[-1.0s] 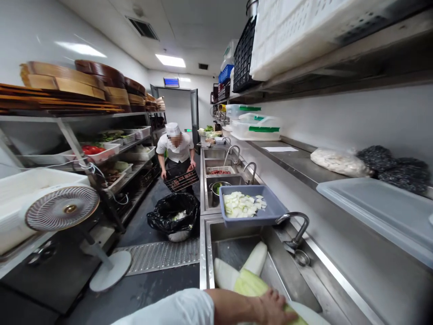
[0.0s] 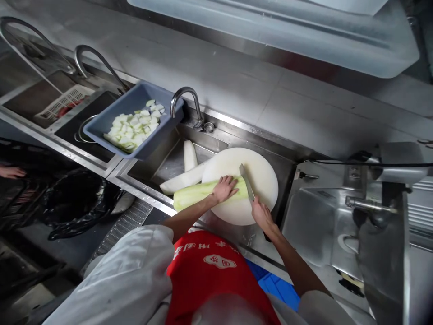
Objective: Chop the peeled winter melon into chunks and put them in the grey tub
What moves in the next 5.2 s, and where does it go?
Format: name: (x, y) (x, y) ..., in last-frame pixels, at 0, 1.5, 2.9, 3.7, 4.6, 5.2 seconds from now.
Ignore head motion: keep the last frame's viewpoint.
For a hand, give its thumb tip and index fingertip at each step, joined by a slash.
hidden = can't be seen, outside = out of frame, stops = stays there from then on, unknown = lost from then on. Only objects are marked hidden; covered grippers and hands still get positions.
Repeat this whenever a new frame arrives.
steel kitchen knife with black handle: (248, 187) (249, 189) (244, 183) (243, 187) (237, 180) (236, 179)
right hand: (254, 203)/(254, 201) (255, 204)/(256, 205) (251, 201)/(253, 202) (250, 205)/(252, 206) (242, 197)/(243, 197) (241, 197)/(242, 197)

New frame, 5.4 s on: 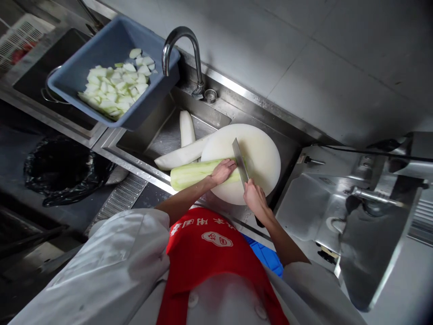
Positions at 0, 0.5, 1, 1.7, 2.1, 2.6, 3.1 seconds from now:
peeled pale green winter melon: (206, 173) (206, 174) (206, 173) (206, 173) (207, 171) (218, 172) (217, 171)
steel kitchen knife with black handle: (241, 164) (236, 161) (235, 160) (233, 159) (237, 162) (243, 165) (247, 171)
left hand: (234, 169)/(234, 170) (234, 168)/(234, 170) (233, 169)/(234, 170) (232, 169)/(233, 169) (215, 188)/(229, 166) (237, 171)/(236, 167) (240, 169)/(238, 169)
right hand: (246, 184)/(247, 184) (241, 178)/(241, 179) (240, 181)/(241, 183) (238, 180)/(238, 181) (242, 180)/(242, 181) (249, 183)/(247, 183) (252, 191)/(252, 191)

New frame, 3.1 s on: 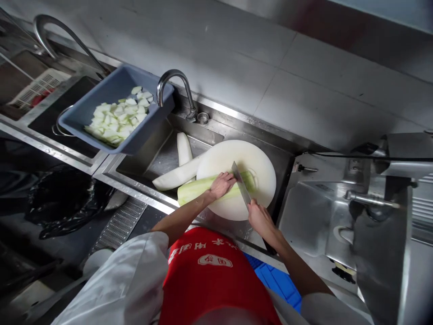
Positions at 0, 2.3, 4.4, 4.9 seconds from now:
steel kitchen knife with black handle: (242, 184) hidden (233, 180) (239, 185)

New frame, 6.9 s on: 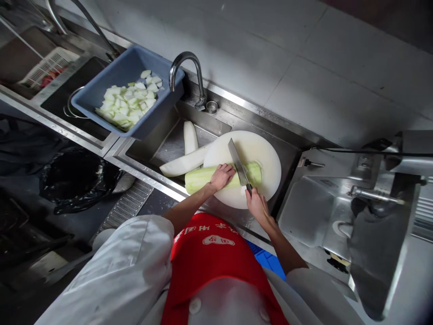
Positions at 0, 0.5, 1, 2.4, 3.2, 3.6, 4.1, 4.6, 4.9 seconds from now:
steel kitchen knife with black handle: (239, 165) (242, 176) (239, 168) (233, 164) (239, 169) (242, 172) (235, 164) (240, 169) (234, 162)
left hand: (235, 173)/(235, 175) (235, 174)/(235, 175) (235, 173)/(233, 175) (233, 174)/(233, 175) (231, 186)/(235, 170) (235, 174)/(237, 173) stops
right hand: (247, 191)/(250, 193) (248, 204)/(252, 207) (247, 198)/(251, 200) (239, 194)/(242, 195) (247, 196)/(251, 197) (251, 201)/(256, 204) (244, 191)/(248, 193) (251, 200)/(256, 203) (244, 192)/(247, 193)

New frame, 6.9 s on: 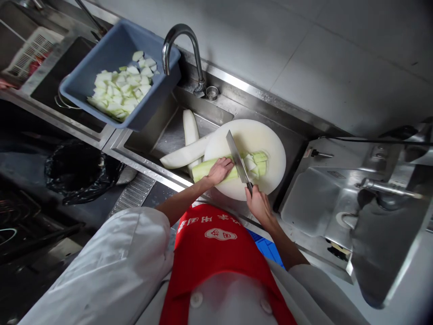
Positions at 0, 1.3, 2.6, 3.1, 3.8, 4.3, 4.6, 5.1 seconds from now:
steel kitchen knife with black handle: (237, 159) (230, 156) (231, 158) (238, 162) (232, 155) (239, 171) (231, 156) (237, 171)
left hand: (233, 167)/(232, 168) (231, 168)/(232, 169) (213, 187)/(219, 165) (232, 172)/(232, 169) stops
right hand: (247, 188)/(251, 191) (239, 186)/(243, 187) (241, 185)/(246, 186) (248, 191)/(252, 193) (241, 185)/(245, 187) (249, 201)/(254, 204) (239, 184)/(243, 186) (247, 200)/(252, 204)

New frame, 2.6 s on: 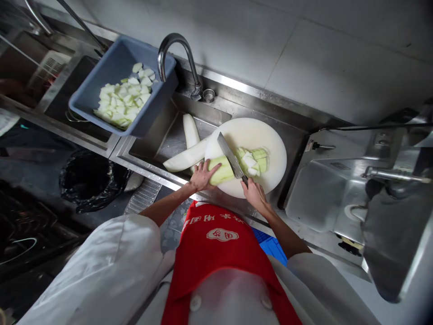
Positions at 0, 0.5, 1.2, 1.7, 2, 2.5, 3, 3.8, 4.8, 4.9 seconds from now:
steel kitchen knife with black handle: (231, 157) (238, 160) (231, 154) (239, 169) (231, 155) (237, 169) (234, 166) (236, 171) (234, 173) (228, 164)
left hand: (215, 187)/(219, 164) (232, 170)/(232, 167) (234, 167)/(235, 168) (234, 168)/(234, 169) (233, 168)/(234, 169) (232, 168)/(232, 170) (230, 169)/(230, 171) (229, 169)/(229, 170) stops
right hand: (242, 182)/(247, 184) (249, 188)/(254, 190) (242, 183)/(246, 184) (251, 197)/(256, 201) (240, 182)/(245, 184) (248, 197)/(254, 200) (247, 194)/(253, 197) (250, 201)/(255, 205) (245, 202)/(250, 205) (238, 192)/(242, 195)

